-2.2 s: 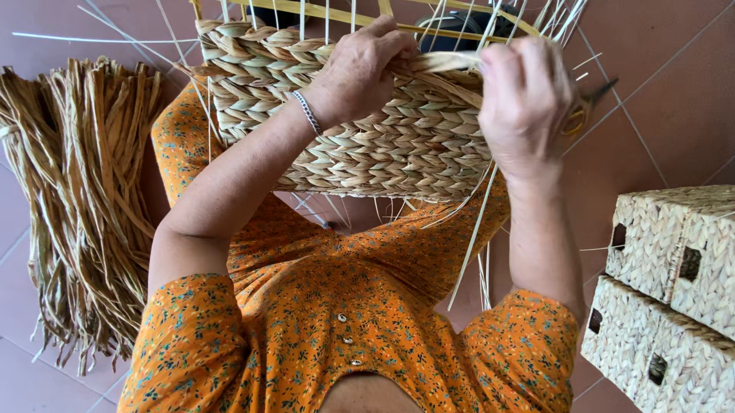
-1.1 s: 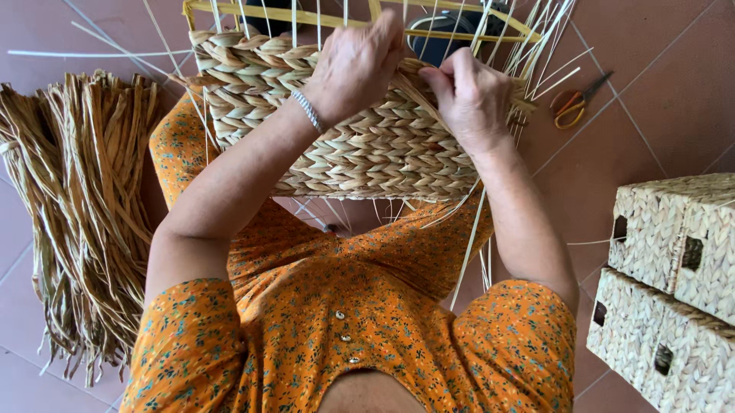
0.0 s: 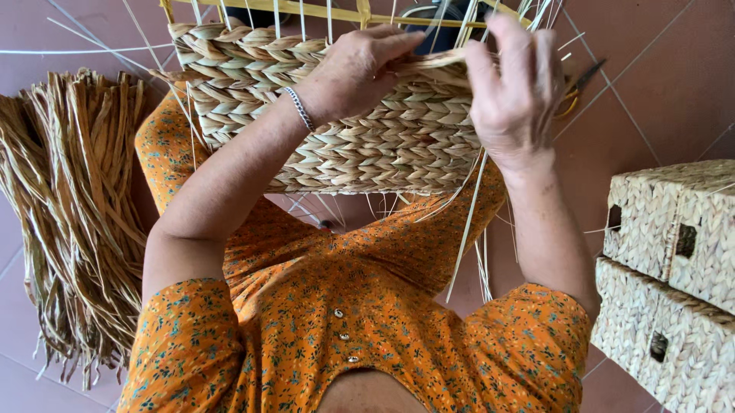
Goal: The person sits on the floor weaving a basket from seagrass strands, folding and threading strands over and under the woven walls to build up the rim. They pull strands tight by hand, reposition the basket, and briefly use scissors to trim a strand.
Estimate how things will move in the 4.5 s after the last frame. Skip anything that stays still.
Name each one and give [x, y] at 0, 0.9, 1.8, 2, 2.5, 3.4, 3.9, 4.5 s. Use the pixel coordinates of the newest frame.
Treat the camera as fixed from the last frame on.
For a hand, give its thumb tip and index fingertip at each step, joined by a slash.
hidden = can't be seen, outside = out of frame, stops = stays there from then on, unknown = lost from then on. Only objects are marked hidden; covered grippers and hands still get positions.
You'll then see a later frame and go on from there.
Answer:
short seagrass strand: [434, 61] [413, 55] [446, 83] [452, 77] [467, 59] [457, 68] [457, 88] [464, 60]
left hand: [404, 71]/[420, 34] [399, 56]/[394, 49] [411, 43]/[420, 33] [414, 45]/[431, 36] [447, 76]/[429, 57] [427, 39]/outside [427, 45]/[431, 45] [439, 84]/[441, 61]
right hand: [473, 50]/[476, 48] [430, 44]/[449, 49] [467, 100]/[477, 99] [487, 83]/[492, 84] [502, 54]/[506, 50] [491, 62]/[503, 70] [467, 102]/[485, 94] [495, 41]/[498, 45]

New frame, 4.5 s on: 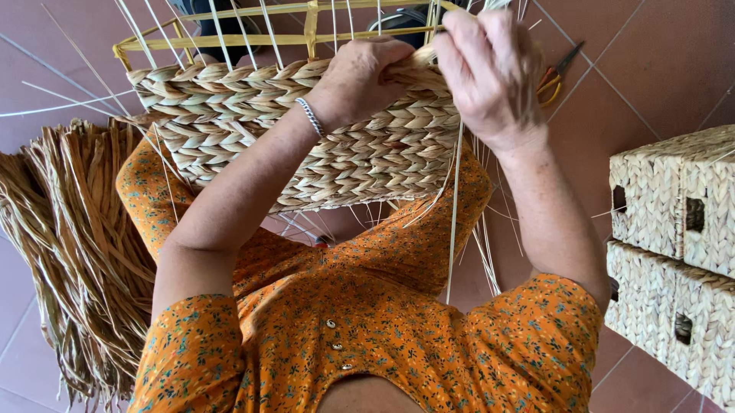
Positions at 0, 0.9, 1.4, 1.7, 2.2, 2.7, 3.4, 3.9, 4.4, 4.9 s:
short seagrass strand: [423, 60] [413, 60] [435, 83] [438, 89] [451, 56] [462, 52] [443, 76] [448, 78] [457, 79] [461, 79]
left hand: [405, 86]/[403, 64] [397, 54]/[394, 45] [400, 54]/[405, 33] [419, 46]/[425, 45] [431, 83]/[429, 63] [418, 61]/[427, 41] [411, 50]/[412, 21] [429, 53]/[424, 48] [438, 52]/[445, 48] [454, 81]/[450, 62]
right hand: [447, 37]/[451, 40] [428, 54]/[457, 59] [464, 85]/[485, 84] [458, 93]/[468, 94] [482, 35]/[490, 37] [492, 38]/[497, 45] [472, 65]/[480, 73] [453, 100]/[467, 83] [473, 83]/[475, 76] [478, 62]/[479, 58]

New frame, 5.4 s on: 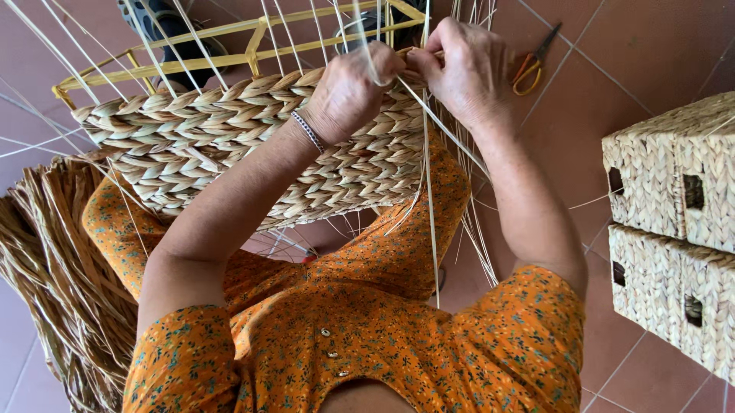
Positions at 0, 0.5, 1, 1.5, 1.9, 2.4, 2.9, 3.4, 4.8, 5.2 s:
woven seagrass basket with yellow frame: [264, 147] [260, 142] [262, 145] [243, 153] [229, 134] [250, 142] [266, 141] stops
long seagrass strand: hidden hidden hidden hidden [16, 178] [293, 172] [569, 171] [397, 60] [464, 47] [412, 1]
short seagrass strand: [402, 60] [434, 56] [439, 63] [403, 54] [406, 54] [410, 54] [433, 58] [411, 60] hidden [430, 54]
left hand: [382, 66]/[387, 63] [317, 82]/[310, 33] [111, 223]/[94, 209] unknown
right hand: [417, 48]/[436, 48] [497, 72]/[514, 56] [461, 86]/[466, 77] [403, 69]/[405, 61] [330, 85]/[327, 73] [378, 106]/[352, 105] [724, 9]/[728, 5] [416, 60]/[421, 55] [491, 34]/[485, 39] outside/[448, 1]

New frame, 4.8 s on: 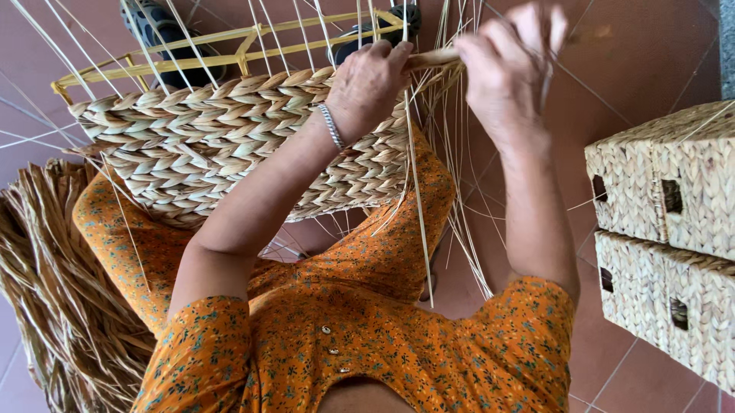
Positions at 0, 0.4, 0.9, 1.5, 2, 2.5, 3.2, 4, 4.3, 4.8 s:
long seagrass strand: [442, 57] [393, 16] [416, 12] [414, 19] [401, 34] [390, 46] [470, 60] [436, 48] [437, 37] [414, 37]
short seagrass strand: hidden [409, 62] [412, 79] [426, 85] [424, 90] [423, 95] [423, 95] [432, 88] [462, 79] [427, 47]
left hand: [399, 65]/[399, 53] [381, 40]/[377, 31] [386, 42]/[374, 18] [392, 60]/[386, 52] [403, 67]/[392, 68] [340, 136]/[344, 132] [412, 81]/[412, 65] [414, 57]/[413, 43] [404, 33]/[405, 21] [411, 46]/[409, 19]
right hand: [464, 44]/[459, 48] [418, 14]/[426, 15] [438, 57]/[442, 65] [409, 48]/[407, 41] [409, 41]/[408, 27] [417, 53]/[416, 44] [489, 89]/[495, 82] [413, 99]/[410, 95] [409, 77]/[428, 59] [409, 59]/[411, 48]

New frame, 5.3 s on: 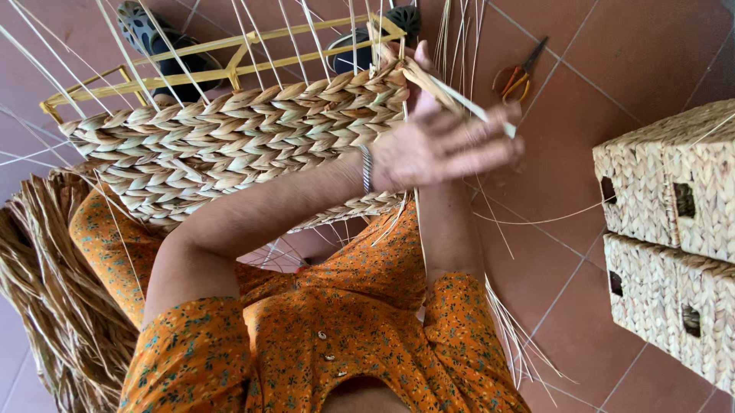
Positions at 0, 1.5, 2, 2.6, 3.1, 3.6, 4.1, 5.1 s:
long seagrass strand: [448, 98] hidden hidden [429, 87] [271, 145] [270, 140] [237, 183] [220, 175]
short seagrass strand: hidden [441, 100] [445, 101] [443, 90] [452, 82] [445, 67] [442, 69] [451, 66]
right hand: [411, 48]/[400, 37] [395, 81]/[409, 56] [402, 78]/[410, 54] [410, 72]/[417, 60] [422, 67]/[424, 62] [441, 44]/[441, 43] [423, 47]/[428, 37] [430, 54]/[432, 48]

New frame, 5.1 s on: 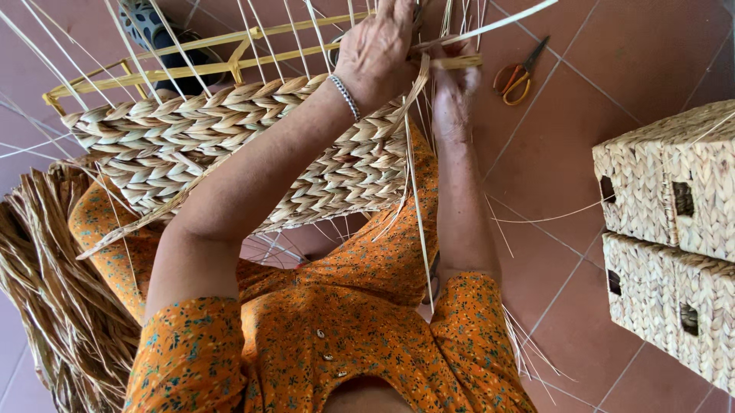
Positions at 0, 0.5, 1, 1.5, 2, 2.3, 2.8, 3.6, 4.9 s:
long seagrass strand: [212, 174] [212, 174] [212, 174] [211, 163] [206, 165] [251, 181] [245, 178] [259, 162] [200, 135]
short seagrass strand: [454, 62] [431, 24] [363, 48] [372, 14] [431, 25] [414, 11] [430, 29] [272, 104] [250, 125]
left hand: [413, 59]/[403, 8] [403, 38]/[406, 26] [347, 39]/[319, 23] [349, 45]/[358, 11] [384, 17]/[372, 13] [386, 118]/[383, 111] [360, 47]/[370, 10] [162, 99]/[194, 83] [370, 96]/[371, 64]
right hand: [433, 50]/[436, 44] [421, 60]/[414, 74] [466, 65]/[471, 59] [398, 43]/[400, 40] [408, 43]/[404, 37] [384, 38]/[395, 37] [387, 59]/[380, 51] [391, 42]/[398, 26] [392, 34]/[390, 29]

